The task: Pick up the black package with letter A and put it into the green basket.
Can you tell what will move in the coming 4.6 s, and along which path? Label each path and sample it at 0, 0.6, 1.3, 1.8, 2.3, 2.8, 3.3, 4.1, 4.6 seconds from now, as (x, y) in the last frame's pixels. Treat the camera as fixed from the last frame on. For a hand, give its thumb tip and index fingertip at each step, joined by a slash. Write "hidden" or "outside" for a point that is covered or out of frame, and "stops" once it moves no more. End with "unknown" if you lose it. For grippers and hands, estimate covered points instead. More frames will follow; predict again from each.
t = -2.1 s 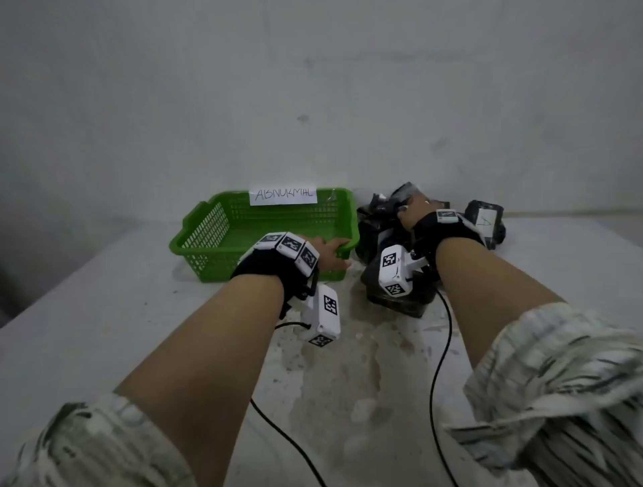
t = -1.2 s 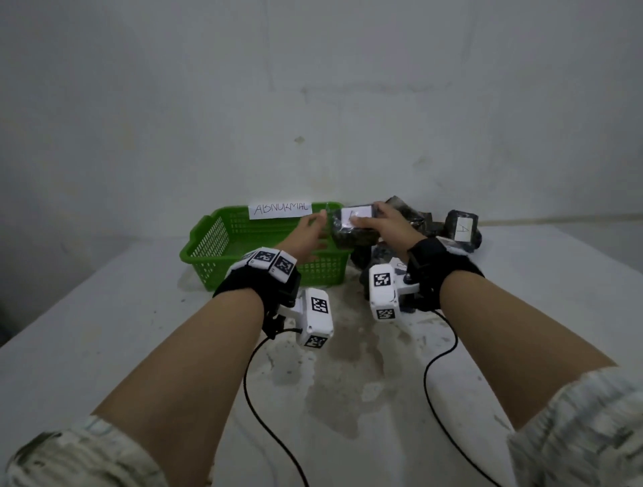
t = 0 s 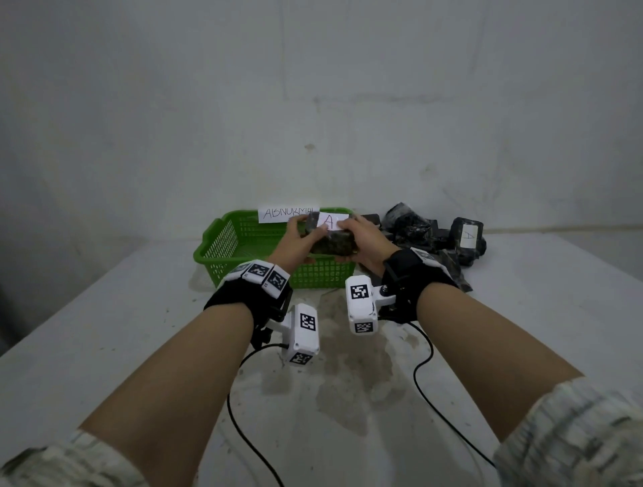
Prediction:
left hand: (325, 227)/(311, 216) (306, 216)/(321, 248) (323, 240)/(317, 224) (327, 240)/(319, 238) (320, 223)/(319, 228) (318, 228)/(324, 222) (320, 244)/(318, 209) (325, 224)/(326, 216) (319, 234)/(322, 217)
right hand: (337, 222)/(331, 221) (326, 228)/(329, 219) (329, 240)/(328, 205) (324, 216)/(324, 215) (324, 218)/(324, 208) (320, 242)/(337, 206) (330, 205)/(322, 213) (331, 226)/(325, 216) (326, 222)/(321, 213)

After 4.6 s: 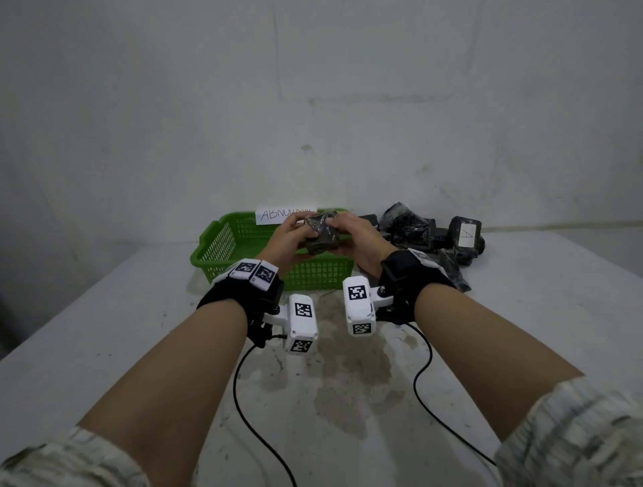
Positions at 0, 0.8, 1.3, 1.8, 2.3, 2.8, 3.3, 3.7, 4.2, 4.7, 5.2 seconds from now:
left hand: (316, 235)/(319, 218) (300, 217)/(304, 217) (295, 228)/(305, 232) (318, 230)/(317, 225) (307, 228)/(309, 218) (301, 214)/(315, 222) (297, 218)/(306, 224) (301, 205)/(313, 214) (313, 216)/(317, 213) (314, 215)/(307, 210) (320, 218)/(312, 208)
right hand: (323, 224)/(318, 214) (323, 221)/(318, 223) (317, 217)/(323, 213) (317, 225)/(310, 219) (314, 232)/(317, 214) (311, 234)/(329, 214) (323, 211)/(326, 210) (313, 221)/(320, 216) (312, 224)/(311, 228) (319, 230)/(313, 223) (329, 215)/(329, 213)

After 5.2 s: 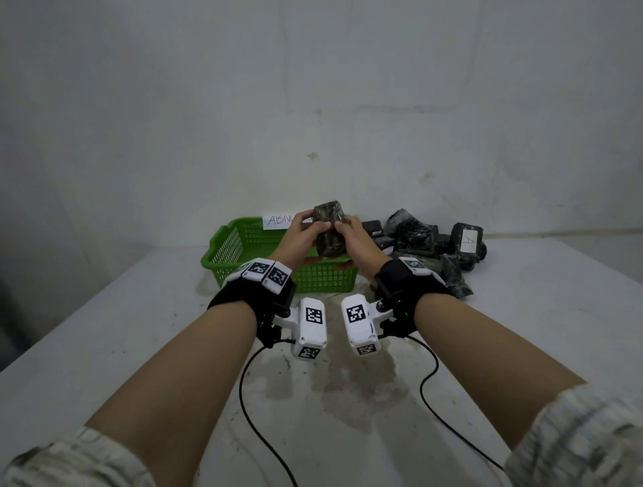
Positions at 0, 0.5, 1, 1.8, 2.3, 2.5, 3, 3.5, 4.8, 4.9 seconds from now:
dark mottled package labeled A: (330, 229) (323, 232) (337, 230) (334, 233) (328, 238) (329, 234) (304, 222) (287, 213) (249, 239) (249, 238)
left hand: (327, 223)/(319, 213) (331, 227)/(316, 213) (313, 215)/(322, 208) (327, 230)/(316, 214) (324, 237)/(314, 214) (321, 230)/(319, 217) (294, 220)/(287, 207) (273, 198)/(276, 202) (221, 242)/(218, 238) (220, 243)/(217, 238)
right hand: (336, 220)/(335, 218) (335, 222)/(340, 222) (328, 240)/(334, 226) (333, 235)/(330, 228) (329, 225)/(325, 227) (331, 228)/(321, 222) (307, 215)/(307, 215) (281, 209)/(285, 214) (259, 237)/(264, 243) (257, 239)/(263, 246)

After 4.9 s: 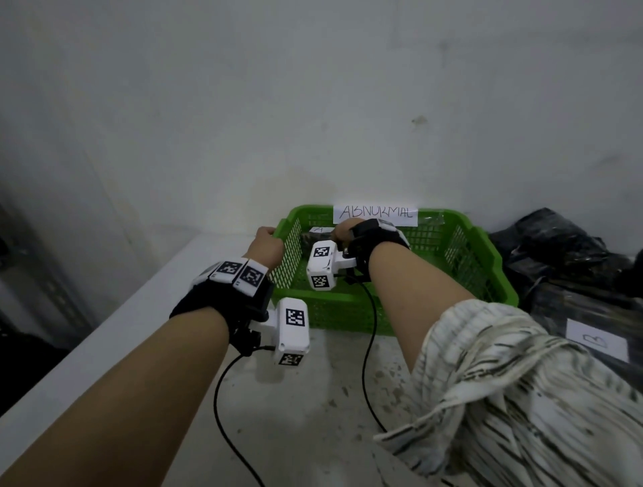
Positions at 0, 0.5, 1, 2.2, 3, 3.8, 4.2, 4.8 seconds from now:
black package labeled A: (513, 242) (513, 242) (513, 242) (554, 230) (515, 261) (473, 252) (475, 255) (477, 257)
left hand: (279, 244)/(275, 234) (317, 233)/(293, 221) (521, 277)/(480, 271) (510, 283)/(483, 279) (511, 266)/(495, 242) (456, 239)/(438, 228) (454, 237)/(448, 224) (452, 253)/(438, 223)
right hand: (328, 240)/(334, 250) (373, 201)/(384, 210) (528, 246)/(524, 237) (569, 217)/(559, 223) (550, 259)/(539, 240) (481, 249)/(474, 235) (484, 238)/(470, 236) (491, 239)/(476, 240)

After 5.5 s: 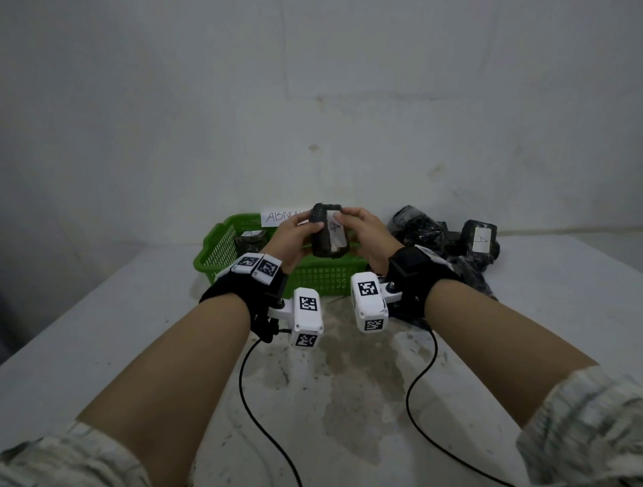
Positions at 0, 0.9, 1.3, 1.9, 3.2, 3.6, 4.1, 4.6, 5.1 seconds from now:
left hand: (321, 228)/(322, 215) (318, 232)/(316, 216) (326, 218)/(325, 211) (323, 227)/(321, 214) (332, 223)/(339, 230) (306, 205)/(326, 220) (324, 223)/(322, 226) (327, 227)/(329, 221) (326, 238)/(319, 209)
right hand: (335, 214)/(336, 212) (322, 240)/(315, 230) (318, 237)/(327, 222) (326, 240)/(337, 222) (328, 243)/(335, 220) (325, 232)/(330, 230) (324, 228)/(336, 223) (323, 238)/(333, 217) (335, 219)/(338, 212)

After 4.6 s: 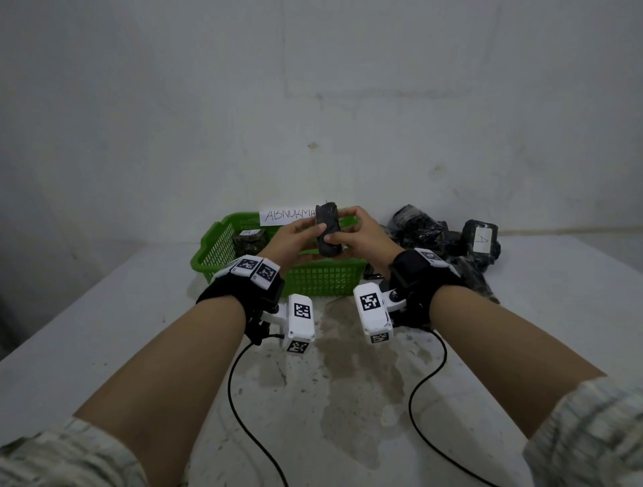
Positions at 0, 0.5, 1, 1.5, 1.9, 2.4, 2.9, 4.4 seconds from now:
black package labeled A: (329, 229) (326, 221) (329, 227) (331, 231) (323, 224) (330, 226) (325, 220) (302, 222)
left hand: (326, 227)/(328, 221) (325, 238)/(318, 209) (321, 236)/(327, 216) (328, 225)/(330, 215) (314, 207)/(320, 216) (321, 223)/(323, 226) (315, 211)/(324, 227) (290, 229)/(274, 213)
right hand: (323, 238)/(332, 217) (334, 219)/(338, 212) (332, 217)/(332, 216) (329, 225)/(331, 219) (323, 212)/(322, 215) (343, 213)/(336, 210) (333, 212)/(329, 213) (308, 220)/(317, 219)

